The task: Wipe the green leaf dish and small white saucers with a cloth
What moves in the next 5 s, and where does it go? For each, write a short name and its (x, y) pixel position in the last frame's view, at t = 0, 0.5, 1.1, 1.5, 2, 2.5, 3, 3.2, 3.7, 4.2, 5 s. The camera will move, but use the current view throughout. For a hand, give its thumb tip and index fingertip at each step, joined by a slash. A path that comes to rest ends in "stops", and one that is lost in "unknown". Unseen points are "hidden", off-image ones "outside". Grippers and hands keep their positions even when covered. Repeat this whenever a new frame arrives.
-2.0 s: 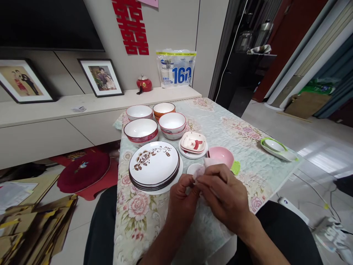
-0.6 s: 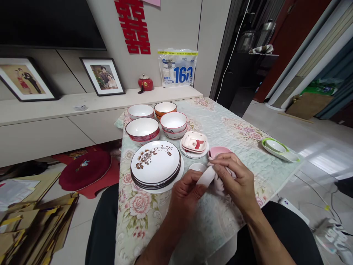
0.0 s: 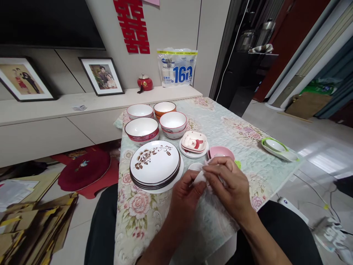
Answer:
small white saucer: (200, 179) (200, 172) (199, 170) (198, 171) (207, 176) (207, 175) (206, 179) (202, 181) (203, 182) (203, 182) (202, 176)
pale pink cloth: (212, 183) (217, 178) (209, 194) (209, 193) (218, 184) (220, 189) (220, 178) (214, 183) (214, 182) (214, 182) (217, 180)
left hand: (208, 182)/(209, 182) (201, 177)/(201, 174) (203, 179)/(200, 179) (204, 180)/(201, 181) (209, 187)/(210, 185) (211, 188)/(209, 185) (211, 185)/(210, 188) (210, 185)/(210, 187) (210, 186)/(211, 188) (211, 187)/(212, 188) (205, 181)/(205, 180)
right hand: (209, 172)/(203, 170) (214, 167)/(210, 166) (207, 178)/(203, 180) (208, 177)/(203, 178) (217, 165)/(210, 163) (216, 163)/(209, 160) (213, 171)/(208, 167) (208, 178)/(203, 177) (210, 176)/(205, 175) (210, 176)/(205, 175) (212, 170)/(208, 169)

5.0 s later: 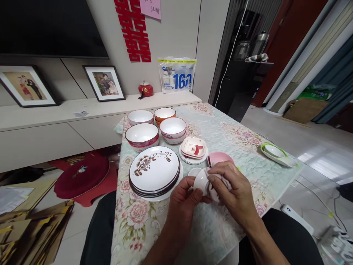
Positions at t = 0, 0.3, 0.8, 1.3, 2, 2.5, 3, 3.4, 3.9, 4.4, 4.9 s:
pale pink cloth: (217, 188) (217, 188) (210, 188) (210, 187) (211, 187) (219, 186) (221, 188) (223, 192) (212, 185) stops
left hand: (205, 189)/(205, 188) (204, 188)/(204, 186) (201, 185)/(200, 186) (203, 186)/(201, 187) (202, 184)/(203, 185) (208, 191)/(208, 187) (209, 192)/(210, 191) (209, 194)/(211, 192) (209, 192)/(210, 195) (208, 192)/(207, 191) (208, 191)/(205, 189)
right hand: (212, 177)/(207, 176) (210, 178)/(206, 179) (209, 182)/(204, 182) (211, 180)/(208, 182) (209, 185)/(204, 185) (216, 177)/(212, 177) (218, 171)/(214, 172) (217, 175)/(211, 174) (211, 184)/(204, 182) (210, 183)/(204, 183) (209, 185)/(204, 186)

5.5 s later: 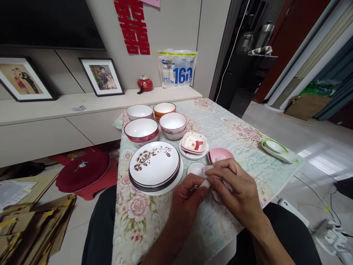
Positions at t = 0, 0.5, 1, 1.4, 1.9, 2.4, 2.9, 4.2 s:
small white saucer: (205, 182) (204, 182) (205, 178) (202, 174) (201, 172) (205, 178) (205, 181) (206, 178)
left hand: (209, 187)/(211, 189) (210, 187)/(209, 190) (206, 183)/(206, 183) (203, 181)/(202, 179) (202, 181)/(201, 179) (208, 186)/(205, 188) (211, 189)/(212, 184) (204, 181)/(207, 181)
right hand: (212, 175)/(206, 173) (212, 177)/(205, 175) (214, 172)/(210, 169) (213, 171)/(212, 170) (214, 173)/(210, 174) (216, 171)/(211, 170) (215, 178)/(206, 174) (216, 168)/(211, 167)

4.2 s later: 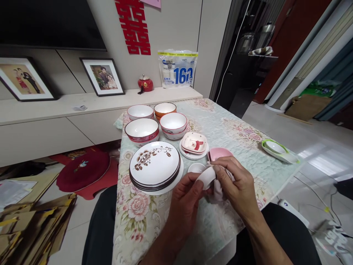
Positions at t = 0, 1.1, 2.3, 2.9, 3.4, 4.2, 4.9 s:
small white saucer: (206, 178) (200, 170) (199, 174) (205, 185) (205, 184) (204, 183) (208, 182)
pale pink cloth: (218, 187) (215, 182) (213, 183) (220, 187) (212, 186) (208, 183) (225, 206)
left hand: (204, 181)/(207, 180) (200, 179)/(197, 175) (197, 173)/(201, 164) (198, 174)/(210, 175) unknown
right hand: (216, 168)/(210, 166) (209, 179)/(204, 180) (207, 182)/(205, 179) (214, 182)/(205, 173) (212, 176)/(208, 175) (210, 189)/(204, 195) (212, 185)/(212, 188)

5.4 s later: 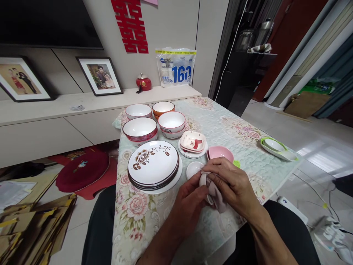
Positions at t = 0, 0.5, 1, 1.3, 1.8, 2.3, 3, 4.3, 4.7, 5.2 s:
small white saucer: (205, 185) (208, 186) (207, 183) (208, 184) (210, 183) (210, 183) (210, 182) (204, 183) (200, 178) (205, 182)
pale pink cloth: (216, 193) (217, 192) (220, 188) (218, 183) (220, 185) (221, 185) (220, 183) (208, 180) (210, 175) (210, 174)
left hand: (211, 185)/(217, 177) (215, 190)/(222, 175) (214, 195)/(209, 166) (214, 188)/(220, 177) (217, 197)/(207, 165) (219, 200)/(206, 164) (218, 197)/(204, 164) (199, 175)/(206, 165) (206, 185)/(201, 163) (203, 178)/(209, 169)
right hand: (212, 174)/(202, 172) (213, 173)/(207, 175) (213, 172)/(208, 171) (218, 174)/(208, 173) (215, 170)/(209, 171) (214, 171)/(209, 171) (213, 170)/(208, 172) (214, 173)/(203, 169) (203, 177)/(201, 177) (208, 176)/(200, 177)

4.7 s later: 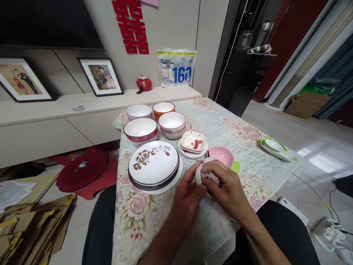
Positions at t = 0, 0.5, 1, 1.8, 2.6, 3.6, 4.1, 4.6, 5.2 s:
small white saucer: (201, 177) (205, 182) (203, 178) (207, 182) (198, 174) (203, 179) (202, 174) (208, 183) (203, 175)
pale pink cloth: (210, 175) (210, 174) (213, 188) (217, 191) (208, 200) (214, 188) (214, 189) (223, 192) (216, 189)
left hand: (206, 184)/(201, 163) (203, 178)/(209, 169) (211, 190)/(201, 164) (215, 194)/(208, 165) (201, 179)/(192, 158) (208, 186)/(206, 191) (207, 184)/(201, 183) (213, 189)/(211, 192) (206, 185)/(202, 184)
right hand: (203, 177)/(201, 177) (208, 176)/(201, 177) (207, 180)/(206, 186) (213, 164)/(208, 165) (204, 186)/(195, 182) (212, 176)/(203, 167) (214, 163)/(206, 163) (216, 172)/(210, 171) (214, 163)/(205, 161)

